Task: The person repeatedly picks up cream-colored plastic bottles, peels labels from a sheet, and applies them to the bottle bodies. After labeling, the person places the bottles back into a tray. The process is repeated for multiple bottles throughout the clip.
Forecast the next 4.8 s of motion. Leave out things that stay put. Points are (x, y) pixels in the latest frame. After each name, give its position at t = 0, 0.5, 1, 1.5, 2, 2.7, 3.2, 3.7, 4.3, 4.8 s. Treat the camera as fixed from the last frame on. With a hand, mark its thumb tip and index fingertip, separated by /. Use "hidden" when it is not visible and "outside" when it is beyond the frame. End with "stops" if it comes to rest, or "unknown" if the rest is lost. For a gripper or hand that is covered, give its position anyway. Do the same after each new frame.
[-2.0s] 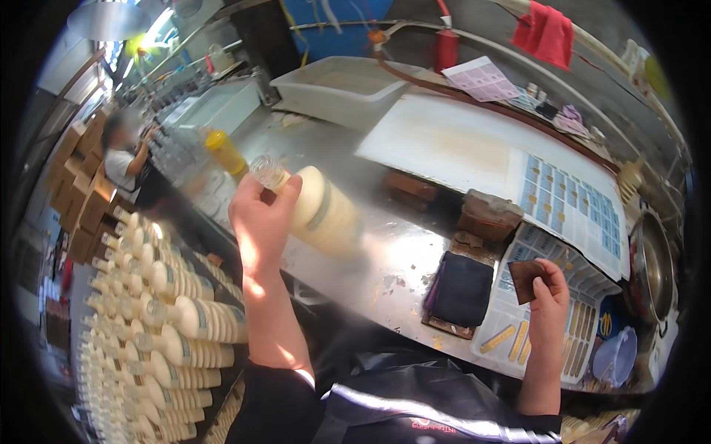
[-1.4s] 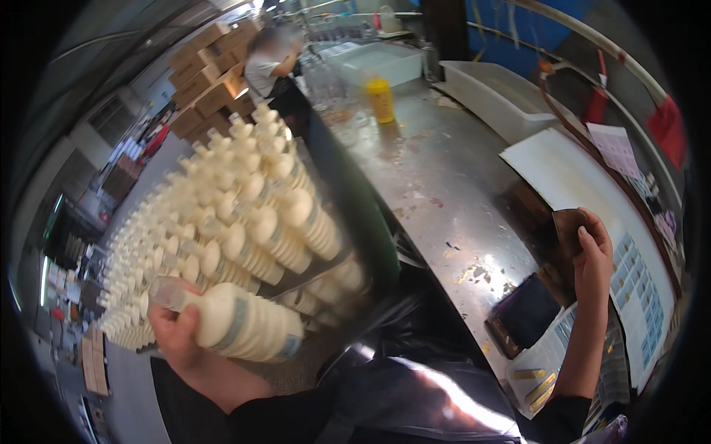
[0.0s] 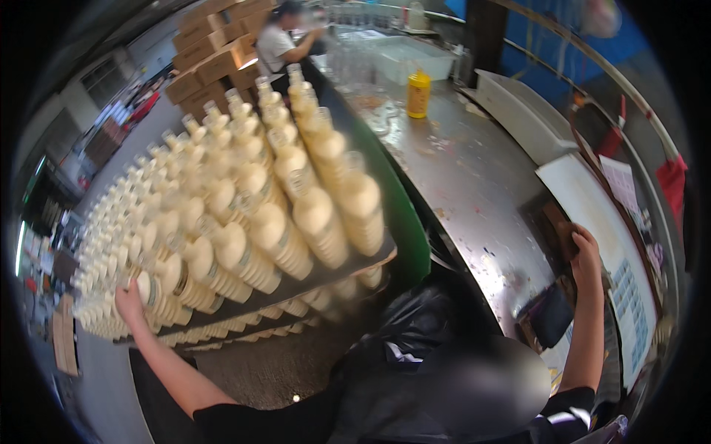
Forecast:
cream ribbed bottle: hidden hidden hidden outside outside outside (580, 311) (575, 297) (582, 296) (582, 296)
brown scraper card: (565, 240) (582, 254) (628, 367) outside hidden hidden (571, 364) (551, 384) (547, 390) (543, 396)
gold strip label: (547, 372) (547, 372) (547, 372) (547, 372) (547, 372) (547, 372) (547, 372) (547, 372) (540, 373) (568, 359)
left hand: (133, 279)/(127, 282) (126, 270)/(118, 261) (531, 135)/(526, 101) (607, 286)/(612, 281) (598, 331)/(605, 334) (565, 385)/(592, 377) (585, 312)/(588, 290) (571, 308)/(572, 264) (563, 334)/(578, 325) (559, 363)/(571, 353)
right hand: (573, 234)/(568, 222) (591, 254)/(588, 243) (640, 352)/(634, 346) unknown

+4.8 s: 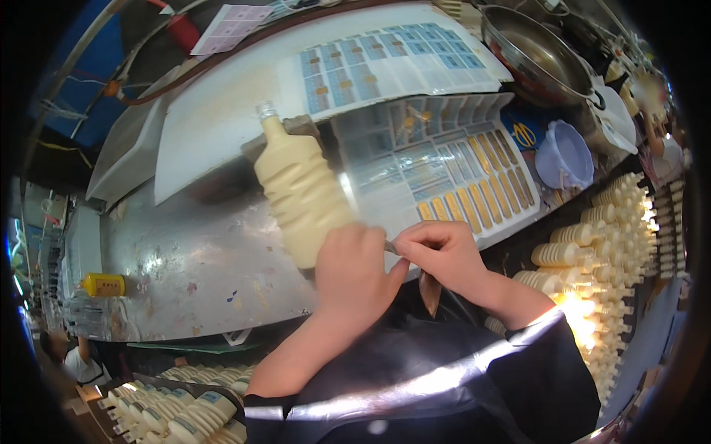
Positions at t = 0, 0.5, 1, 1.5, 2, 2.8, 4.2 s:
brown scraper card: (430, 292) (384, 232) (355, 205) (347, 209) (349, 197) (344, 205) (355, 197)
gold strip label: (391, 246) (308, 176) (295, 167) (293, 165) (293, 165) (289, 167) (294, 164)
left hand: (392, 254)/(383, 242) (279, 181)/(276, 177) (269, 177)/(266, 185) (267, 179)/(264, 184) (265, 182)/(261, 186) (265, 179)/(260, 186) (276, 167)/(259, 163)
right hand: (402, 248)/(398, 249) (334, 183)/(332, 190) (319, 163)/(324, 165) (315, 163)/(320, 167) (316, 150)/(317, 149) (303, 160)/(315, 150) (311, 149)/(310, 150)

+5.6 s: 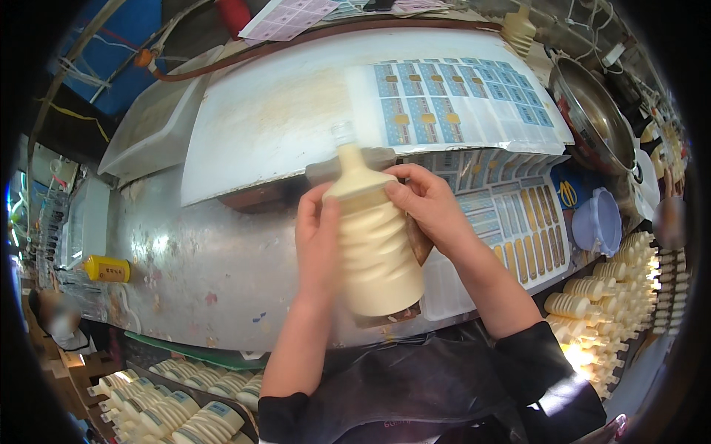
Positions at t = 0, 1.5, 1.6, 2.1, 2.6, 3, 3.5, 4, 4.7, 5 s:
brown scraper card: (419, 240) (425, 242) (425, 242) (419, 175) (419, 190) (351, 204) (365, 177) (361, 159) (391, 156) (391, 141)
gold strip label: (362, 199) (372, 199) (371, 198) (367, 198) (369, 199) (383, 192) (366, 202) (355, 205) (368, 200) (359, 202)
left hand: (326, 197)/(334, 187) (338, 196)/(340, 188) (336, 196)/(341, 187) (296, 197)/(335, 183) (327, 200)/(334, 189) (309, 205)/(336, 188) (301, 204)/(338, 187) (298, 205)/(335, 190) (340, 199)/(344, 189) (331, 215)/(309, 188)
right hand: (386, 186)/(383, 178) (394, 189)/(388, 179) (393, 189)/(389, 178) (421, 159)/(417, 147) (424, 183)/(426, 163) (366, 250)/(348, 232) (373, 177)/(370, 154) (375, 154)/(367, 124) (402, 159)/(399, 128) (402, 151)/(400, 118)

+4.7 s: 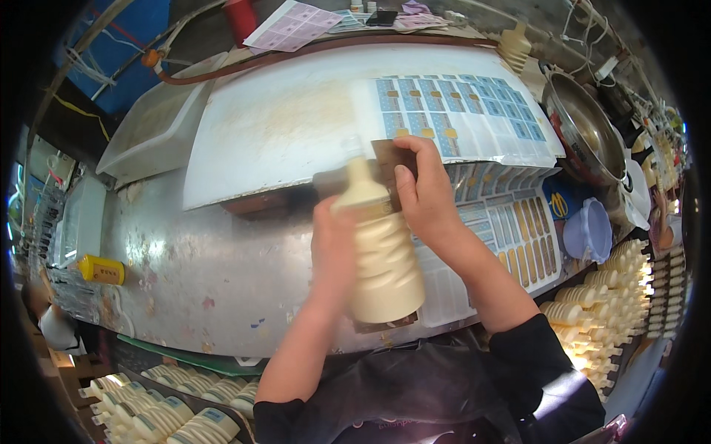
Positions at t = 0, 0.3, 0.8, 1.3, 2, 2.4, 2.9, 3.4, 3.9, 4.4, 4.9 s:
cream ribbed bottle: (377, 244) (369, 246) (368, 245) (377, 260) (375, 239) (367, 242) stops
brown scraper card: (391, 168) (393, 153) (396, 163) (333, 156) (417, 175) (432, 228) (447, 306) (437, 314) (429, 321) stops
gold strip label: (368, 210) (359, 211) (357, 211) (360, 210) (364, 208) (356, 205) (361, 196) stops
blue label with gold seal: (448, 135) (448, 135) (448, 135) (448, 135) (448, 135) (440, 132) (397, 266) (380, 290) stops
left hand: (341, 208)/(344, 199) (333, 224)/(311, 197) (373, 266)/(318, 217) (398, 256)/(350, 222) (382, 267)/(325, 214) (374, 296)/(325, 252) (377, 306)/(325, 257) (351, 285)/(332, 256) (374, 296)/(332, 259) (357, 290)/(333, 257) (362, 294)/(334, 258)
right hand: (402, 170)/(399, 141) (403, 163)/(402, 132) (408, 170)/(406, 142) (344, 157)/(343, 158) (429, 179)/(427, 155) (445, 167)/(445, 147) (426, 284)/(417, 278) (435, 291)/(416, 290) (402, 288)/(407, 253) (408, 285)/(397, 269) (396, 283)/(398, 260)

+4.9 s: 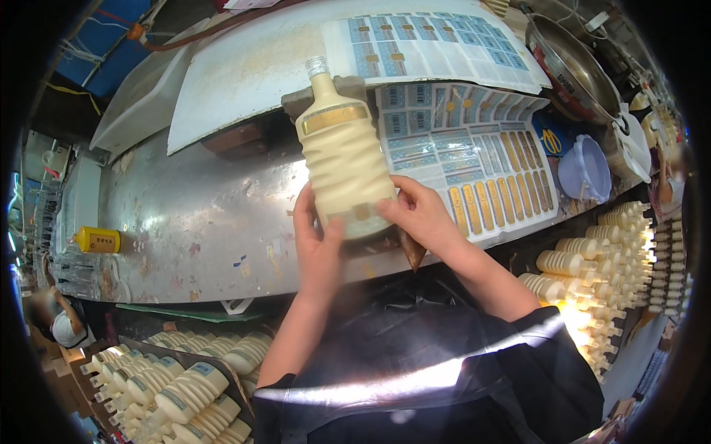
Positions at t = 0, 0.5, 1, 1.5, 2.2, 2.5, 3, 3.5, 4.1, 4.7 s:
left hand: (340, 216)/(311, 183) (341, 216)/(311, 183) (322, 219)/(307, 187) (334, 218)/(309, 187) (314, 218)/(309, 190) (317, 221)/(313, 194) (331, 220)/(314, 195) (351, 235)/(306, 195) (346, 233)/(306, 197) (328, 219)/(314, 195)
right hand: (376, 205)/(380, 185) (376, 204)/(380, 186) (391, 199)/(378, 185) (383, 202)/(375, 179) (397, 198)/(383, 183) (395, 197)/(382, 171) (386, 205)/(381, 180) (394, 203)/(371, 185) (397, 201)/(377, 182) (383, 207)/(377, 184)

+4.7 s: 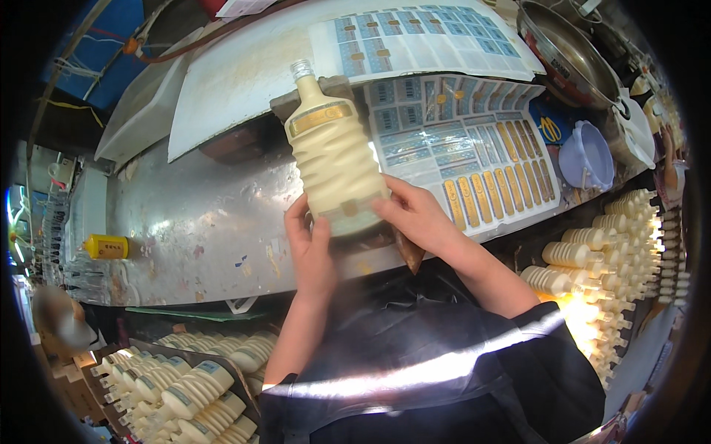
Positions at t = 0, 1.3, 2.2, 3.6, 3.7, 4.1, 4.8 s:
brown scraper card: (409, 252) (394, 206) (366, 212) (401, 183) (388, 179) (356, 189) (377, 221)
blue label with gold seal: (348, 210) (354, 208) (368, 196) (369, 197) (362, 198) (364, 199) (369, 199)
left hand: (321, 217)/(308, 194) (328, 214)/(311, 192) (357, 223)/(324, 190) (365, 230)/(320, 194) (366, 230)/(323, 194) (357, 229)/(319, 195) (360, 229)/(321, 195)
right hand: (374, 203)/(369, 181) (402, 206)/(400, 180) (377, 249)/(367, 236) (407, 176)/(410, 154) (399, 169)/(400, 147) (364, 186)/(368, 159) (382, 224)/(384, 198)

